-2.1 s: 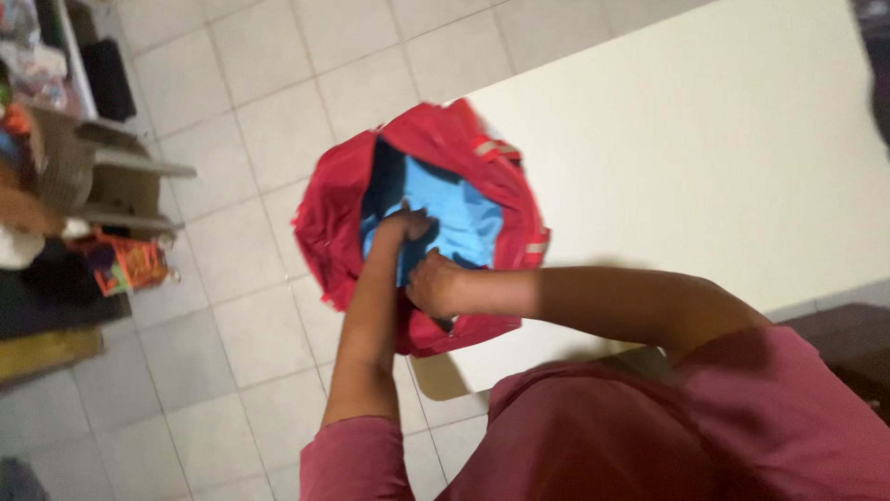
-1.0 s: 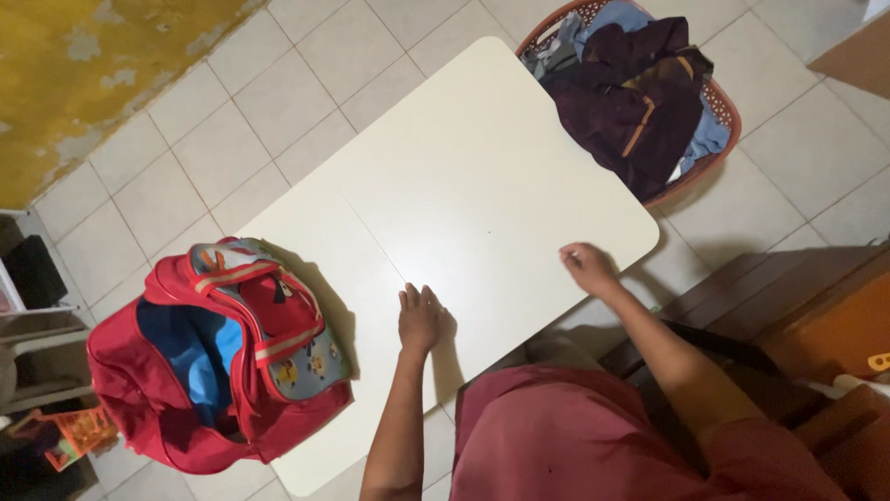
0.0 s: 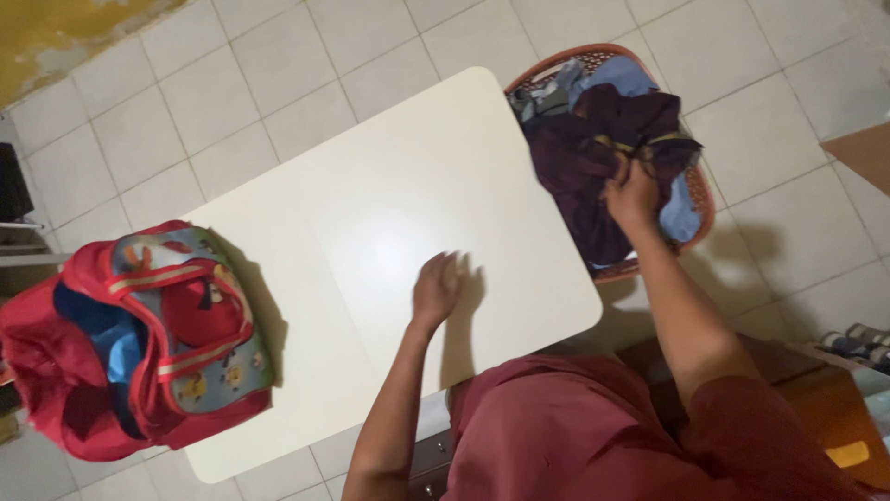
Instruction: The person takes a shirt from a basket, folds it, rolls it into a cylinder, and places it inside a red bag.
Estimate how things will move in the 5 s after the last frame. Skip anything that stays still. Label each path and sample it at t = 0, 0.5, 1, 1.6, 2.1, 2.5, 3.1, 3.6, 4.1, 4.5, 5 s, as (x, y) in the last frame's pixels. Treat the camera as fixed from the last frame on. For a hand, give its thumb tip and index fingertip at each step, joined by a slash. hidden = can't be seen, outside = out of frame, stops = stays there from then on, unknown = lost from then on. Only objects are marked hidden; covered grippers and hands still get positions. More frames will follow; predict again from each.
dark purple garment: (605, 160) (559, 161) (572, 141) (571, 133) (565, 139) (563, 144) (557, 151) stops
blue embroidered long-sleeve shirt: (679, 209) (679, 209) (679, 209) (652, 186) (681, 140) (801, 77) (481, 160) (359, 232) (368, 233) (370, 230) (362, 247)
left hand: (460, 274)/(453, 254) (488, 190)/(483, 175) (547, 182)/(532, 157) (588, 205)/(540, 162) (572, 201)/(543, 171) (578, 205)/(564, 188) (442, 179)/(452, 150) (371, 271)/(385, 265) (348, 253)/(320, 242) (350, 263)/(344, 261) (384, 318)/(378, 311)
right hand: (609, 172)/(622, 167) (582, 185)/(589, 166) (611, 150)/(610, 145) (605, 218)/(637, 180) (705, 168)/(700, 152) outside (629, 19)/(585, 21) (484, 176)/(477, 179) (480, 201)/(508, 186) (482, 192)/(500, 179) (451, 144)/(451, 144)

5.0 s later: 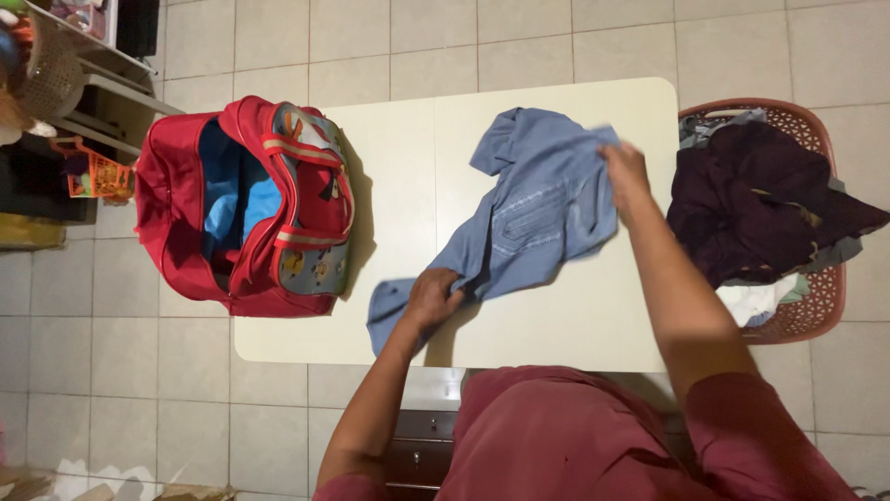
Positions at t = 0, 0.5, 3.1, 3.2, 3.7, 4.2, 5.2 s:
blue embroidered long-sleeve shirt: (515, 216) (504, 246) (566, 181) (558, 205) (544, 231) (542, 231) (526, 248)
left hand: (462, 290)/(457, 280) (537, 211)/(532, 179) (263, 50)/(256, 78) (326, 84)/(314, 102) (434, 270)/(426, 268) (467, 295)/(455, 288) (402, 347)/(398, 355)
right hand: (597, 148)/(593, 148) (569, 206)/(549, 207) unknown

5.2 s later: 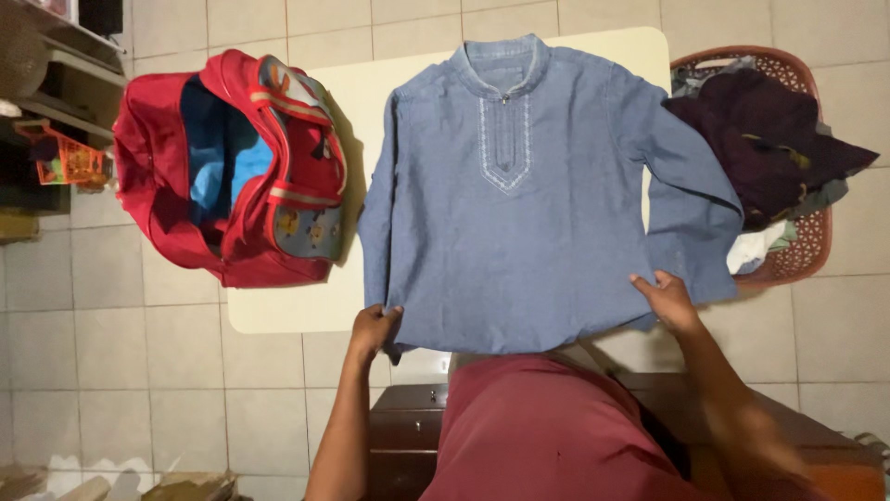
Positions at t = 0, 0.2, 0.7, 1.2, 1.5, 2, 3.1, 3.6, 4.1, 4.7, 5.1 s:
blue embroidered long-sleeve shirt: (521, 202) (513, 214) (513, 209) (515, 209) (516, 209) (523, 210) (613, 106) outside (650, 133) (581, 157) (568, 176)
left hand: (399, 310)/(395, 320) (391, 326)/(384, 334) (403, 300)/(382, 293) (406, 298)/(381, 291) (406, 294)/(383, 291) (410, 136)/(396, 127) unknown
right hand: (626, 278)/(635, 282) (636, 290)/(644, 290) (684, 263)/(715, 258) (713, 246)/(725, 237) (820, 265)/(815, 264) (645, 127)/(650, 114) outside outside (610, 308)/(592, 302) (426, 325)/(420, 322) (468, 293)/(463, 288)

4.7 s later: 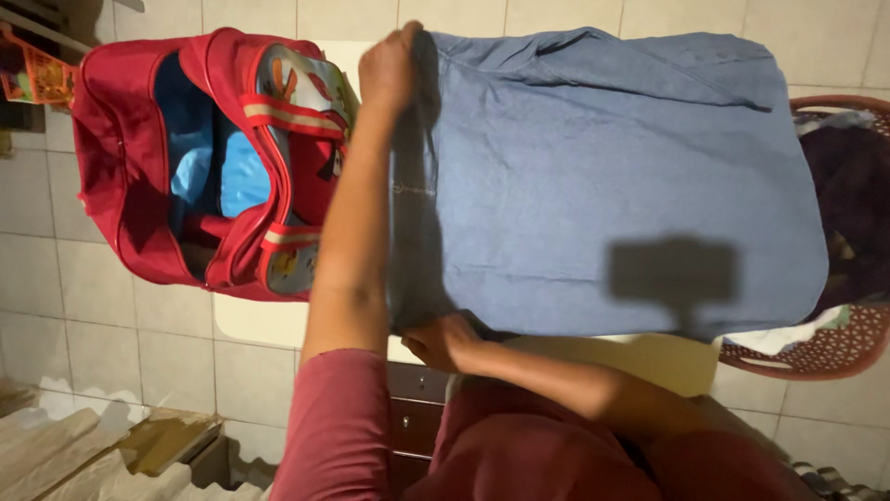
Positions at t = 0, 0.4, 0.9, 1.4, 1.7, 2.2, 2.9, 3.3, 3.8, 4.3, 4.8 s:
blue embroidered long-sleeve shirt: (605, 188) (587, 199) (571, 197) (544, 189) (549, 188) (556, 200) (552, 219) (556, 225) (573, 183) (576, 185) (572, 177)
left hand: (404, 56)/(413, 26) (476, 184)/(466, 148) (417, 260)/(408, 255) (405, 311)/(385, 323) (410, 323)/(409, 331) (412, 330)/(414, 333) (386, 369)/(380, 357) (371, 322)/(379, 313) (391, 219)/(385, 214) (373, 247)/(365, 249) (449, 308)/(441, 309)
right hand: (410, 345)/(405, 338) (459, 314)/(455, 305) (694, 315)/(702, 314) (665, 308)/(691, 305) (670, 309)/(682, 311) (697, 347)/(716, 322) (676, 358)/(668, 341) (714, 337)/(695, 337) (716, 249)/(740, 249) (734, 271)/(754, 266) (551, 315)/(554, 308)

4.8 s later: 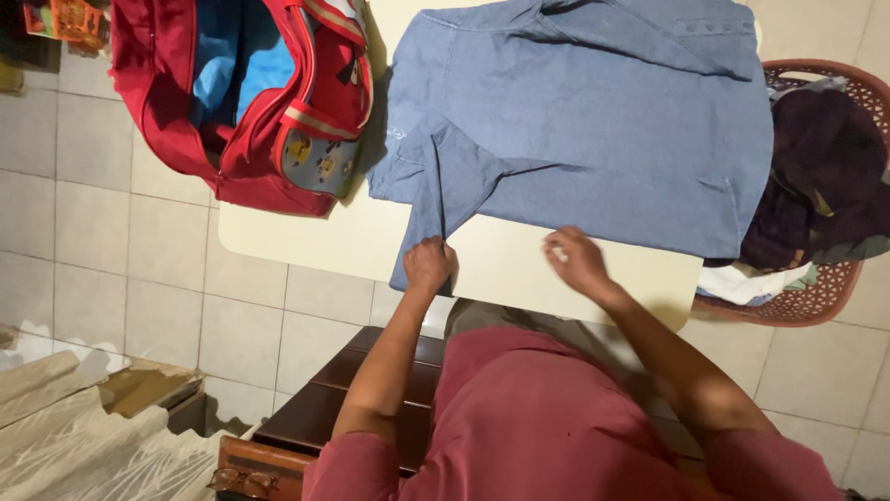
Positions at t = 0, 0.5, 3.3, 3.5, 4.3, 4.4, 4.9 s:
blue embroidered long-sleeve shirt: (577, 122) (578, 124) (565, 98) (558, 78) (575, 80) (575, 82) (580, 90)
left hand: (448, 245)/(439, 248) (426, 196)/(428, 199) (473, 158)/(474, 150) (478, 153)/(474, 131) (433, 172)/(457, 153) (433, 172)/(450, 157) (458, 129)/(456, 127)
right hand: (547, 250)/(550, 245) (470, 267)/(474, 231) unknown

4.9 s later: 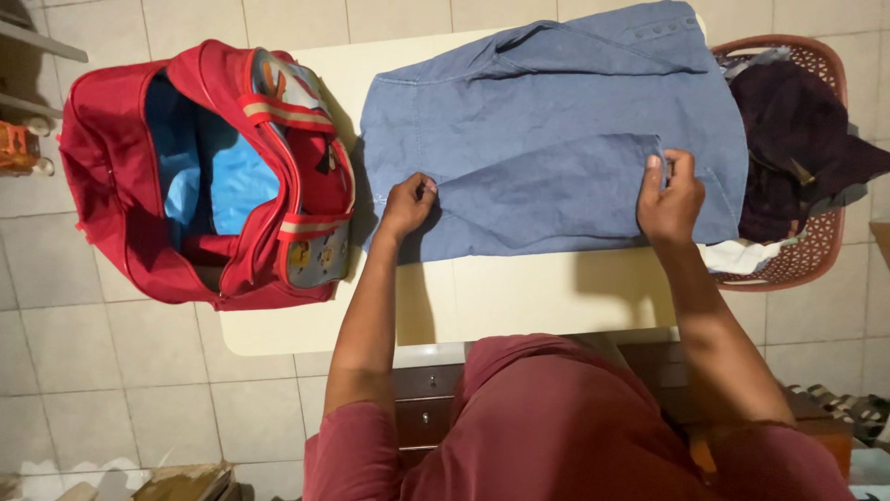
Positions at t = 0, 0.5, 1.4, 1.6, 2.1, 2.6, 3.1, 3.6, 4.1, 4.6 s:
dark purple garment: (795, 146) (795, 146) (795, 146) (795, 146) (795, 146) (784, 156) (774, 157) (786, 163) stops
blue embroidered long-sleeve shirt: (553, 142) (556, 143) (559, 141) (566, 148) (566, 148) (566, 148) (566, 148) (551, 156) (544, 165) (542, 181)
left hand: (434, 188)/(431, 186) (437, 170)/(434, 167) (514, 218)/(502, 180) (488, 226)/(470, 192) (482, 232)/(459, 200) (470, 240)/(445, 210) (469, 239)/(444, 211) (381, 251)/(343, 257) (373, 262)/(353, 266) (377, 272)/(357, 269)
right hand: (651, 160)/(662, 159) (637, 175)/(647, 174) (628, 200)/(649, 168) (658, 221)/(676, 199) (700, 224)/(747, 176) (757, 205)/(759, 195) (740, 220)/(753, 193) (692, 229)/(720, 226) (714, 229)/(724, 220) (717, 240)/(735, 232)

